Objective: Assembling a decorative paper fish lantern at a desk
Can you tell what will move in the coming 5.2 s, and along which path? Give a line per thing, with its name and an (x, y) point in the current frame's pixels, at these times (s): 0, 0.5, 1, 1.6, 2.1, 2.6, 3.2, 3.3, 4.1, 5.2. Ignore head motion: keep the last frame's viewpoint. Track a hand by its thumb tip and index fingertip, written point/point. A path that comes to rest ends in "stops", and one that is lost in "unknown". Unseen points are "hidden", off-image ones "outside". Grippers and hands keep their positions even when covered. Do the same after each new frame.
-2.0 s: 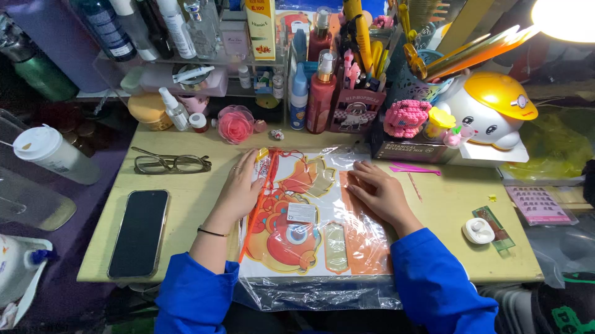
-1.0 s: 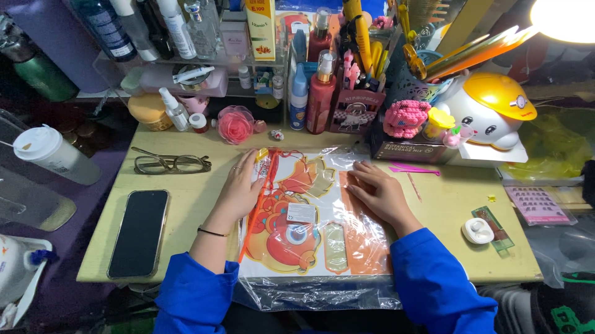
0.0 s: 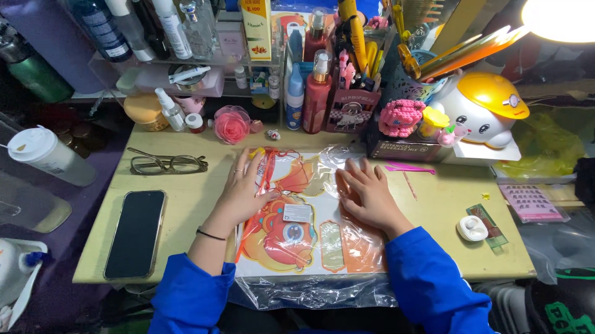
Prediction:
clear plastic bag: (311, 225) (317, 224) (315, 224) (315, 225) (314, 224) (316, 223) (321, 220) stops
white earbud case: (472, 228) (472, 228) (472, 228) (472, 228) (472, 228) (472, 228) (472, 228) (472, 228) (517, 248) (521, 253)
green translucent ruler: (488, 227) (488, 227) (488, 227) (488, 227) (488, 227) (488, 227) (488, 227) (488, 227) (512, 219) hidden
left hand: (278, 196)/(259, 153) (330, 244)/(326, 209) (328, 243)/(325, 212) (327, 243)/(324, 212) (326, 243)/(324, 213) (326, 240)/(326, 213) (320, 235)/(325, 213) (322, 235)/(326, 213) (308, 229)/(311, 207) (309, 230)/(312, 207)
right hand: (345, 202)/(338, 170) (359, 190)/(341, 174) (334, 215)/(357, 219) (339, 223)/(349, 224) (345, 223)/(349, 226) (351, 221)/(357, 226) (392, 212)/(397, 218) (393, 213)/(397, 218) (466, 229)/(474, 241) (367, 189)/(375, 186)

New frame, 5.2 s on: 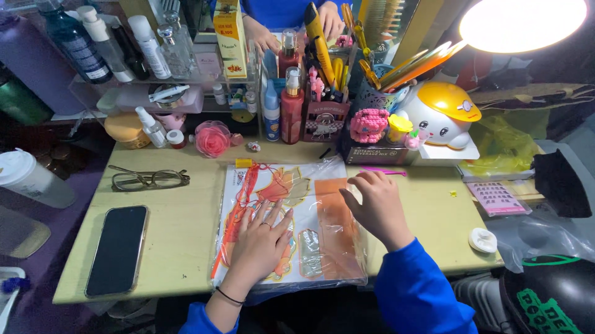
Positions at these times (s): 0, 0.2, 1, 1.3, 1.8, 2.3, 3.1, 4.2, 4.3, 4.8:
clear plastic bag: (302, 225) (301, 225) (296, 224) (296, 225) (301, 223) (301, 224) (294, 234) (231, 241) (226, 241) (195, 239)
white die-cut cardboard sheet: (297, 221) (297, 221) (297, 221) (297, 221) (297, 221) (297, 221) (294, 221) (319, 225) (331, 225) (356, 228)
paper fish cutout: (242, 228) (242, 228) (242, 228) (242, 228) (242, 228) (242, 228) (259, 238) (278, 245) (286, 246) (299, 244)
orange tabbed paper strip: (338, 228) (338, 228) (338, 228) (338, 228) (338, 228) (338, 228) (336, 230) (366, 230) (379, 230) (406, 235)
yellow LED candle: (243, 163) (243, 163) (243, 163) (243, 163) (243, 163) (243, 163) (243, 163) (258, 171) (268, 172) (267, 171)
red string tassel: (251, 181) (251, 181) (251, 181) (251, 181) (251, 181) (251, 181) (251, 181) (271, 189) (281, 190) (306, 193)
left hand: (290, 233)/(292, 212) (291, 233)/(292, 212) (284, 217)/(282, 195) (283, 216)/(281, 195) (284, 217)/(280, 193) (255, 197)/(255, 183) (223, 206)/(217, 215) (143, 206)/(141, 217) (142, 205)/(140, 214) (99, 171)/(96, 183)
right hand: (341, 190)/(348, 187) (332, 188)/(343, 187) (334, 184)/(333, 182) (342, 178)/(343, 175) (380, 170)/(379, 170) (381, 195)/(392, 175) (347, 213)/(349, 210) (377, 203)/(372, 206) (390, 204)/(384, 208) (418, 211)/(410, 210)

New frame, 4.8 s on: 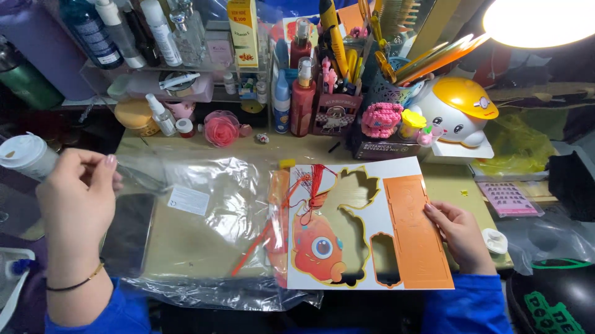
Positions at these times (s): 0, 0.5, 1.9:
clear plastic bag: (203, 227) (174, 191) (139, 173)
white die-cut cardboard sheet: (364, 223) (353, 217) (353, 217)
paper fish cutout: (307, 237) (270, 228) (270, 210)
left hand: (110, 156)/(106, 168) (91, 81)/(84, 93) (105, 44)/(94, 44)
right hand: (427, 208)/(418, 207) (424, 213)/(425, 210) (227, 237)/(244, 231)

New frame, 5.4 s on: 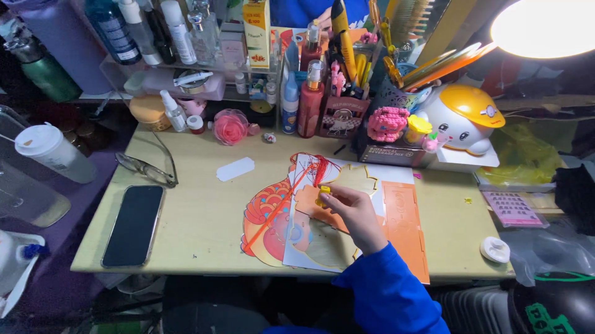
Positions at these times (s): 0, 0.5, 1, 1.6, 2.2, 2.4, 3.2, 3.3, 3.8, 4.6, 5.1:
yellow LED candle: (324, 195) (323, 193) (331, 206) (329, 208) (318, 204) (317, 204) (313, 200) (313, 202) (319, 209) stops
right hand: (319, 196)/(320, 186) (333, 195)/(328, 193) (340, 210)/(338, 194) (330, 220)/(341, 202) (320, 212)/(323, 196) (320, 211)/(325, 194) (313, 209)/(314, 194) (315, 207)/(313, 195) (326, 206)/(313, 201) (323, 206)/(310, 203) (327, 203)/(311, 203)

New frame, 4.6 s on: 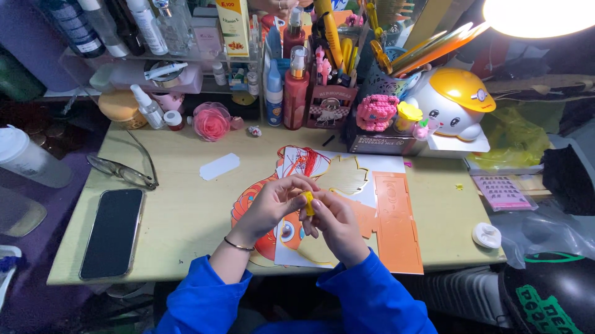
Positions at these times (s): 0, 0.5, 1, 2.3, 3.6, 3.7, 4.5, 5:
orange tabbed paper strip: (344, 206) (344, 206) (344, 206) (344, 206) (344, 206) (344, 206) (344, 206) (331, 208)
yellow LED candle: (309, 203) (309, 202) (311, 204) (308, 199) (341, 203) (340, 203) (230, 171) (209, 192)
left hand: (308, 200)/(314, 195) (305, 197)/(308, 193) (307, 202)/(310, 197) (294, 182)/(311, 180) (270, 165)/(286, 167) (271, 166)/(286, 168) (224, 170)/(225, 162) (205, 184)/(204, 180)
right hand: (314, 202)/(300, 199) (318, 198)/(302, 198) (316, 201)/(303, 201) (317, 203)/(302, 199) (344, 203)/(339, 206) (344, 202)/(337, 208) (377, 206)/(370, 201) (346, 226)/(350, 207)

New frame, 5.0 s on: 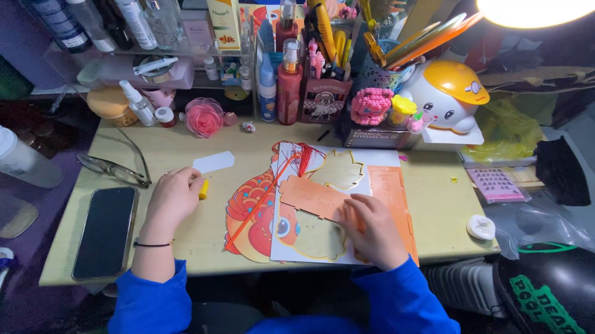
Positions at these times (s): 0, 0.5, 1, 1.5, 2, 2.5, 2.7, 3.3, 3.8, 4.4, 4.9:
white die-cut cardboard sheet: (337, 204) (337, 204) (337, 204) (337, 204) (337, 204) (337, 204) (337, 204) (337, 204) (333, 205) (321, 203) (321, 203)
orange tabbed paper strip: (325, 202) (324, 204) (340, 200) (333, 161) (304, 129) (306, 126) (307, 131) (301, 125) (301, 125) (280, 175) (277, 150)
orange tabbed paper strip: (392, 212) (392, 212) (392, 212) (392, 212) (392, 212) (392, 212) (392, 212) (392, 212) (382, 198) (384, 180) (384, 180)
left hand: (200, 181)/(199, 177) (251, 166)/(250, 155) (272, 150)/(273, 151) (266, 110)/(296, 121) (261, 123)/(258, 116) (265, 130)/(260, 122) (265, 137)/(264, 129) (261, 127)/(261, 120) (259, 127)/(262, 117) (288, 147)/(283, 127) (289, 156)/(288, 148)
right hand: (342, 221)/(346, 202) (332, 221)/(330, 205) (374, 211)/(367, 202) (372, 146)/(361, 151) (361, 116)/(356, 125) (360, 134)/(347, 143) (360, 137)/(342, 130) (366, 200)/(373, 157) (358, 218)/(358, 187) (300, 158)/(301, 152) (306, 148)/(308, 150)

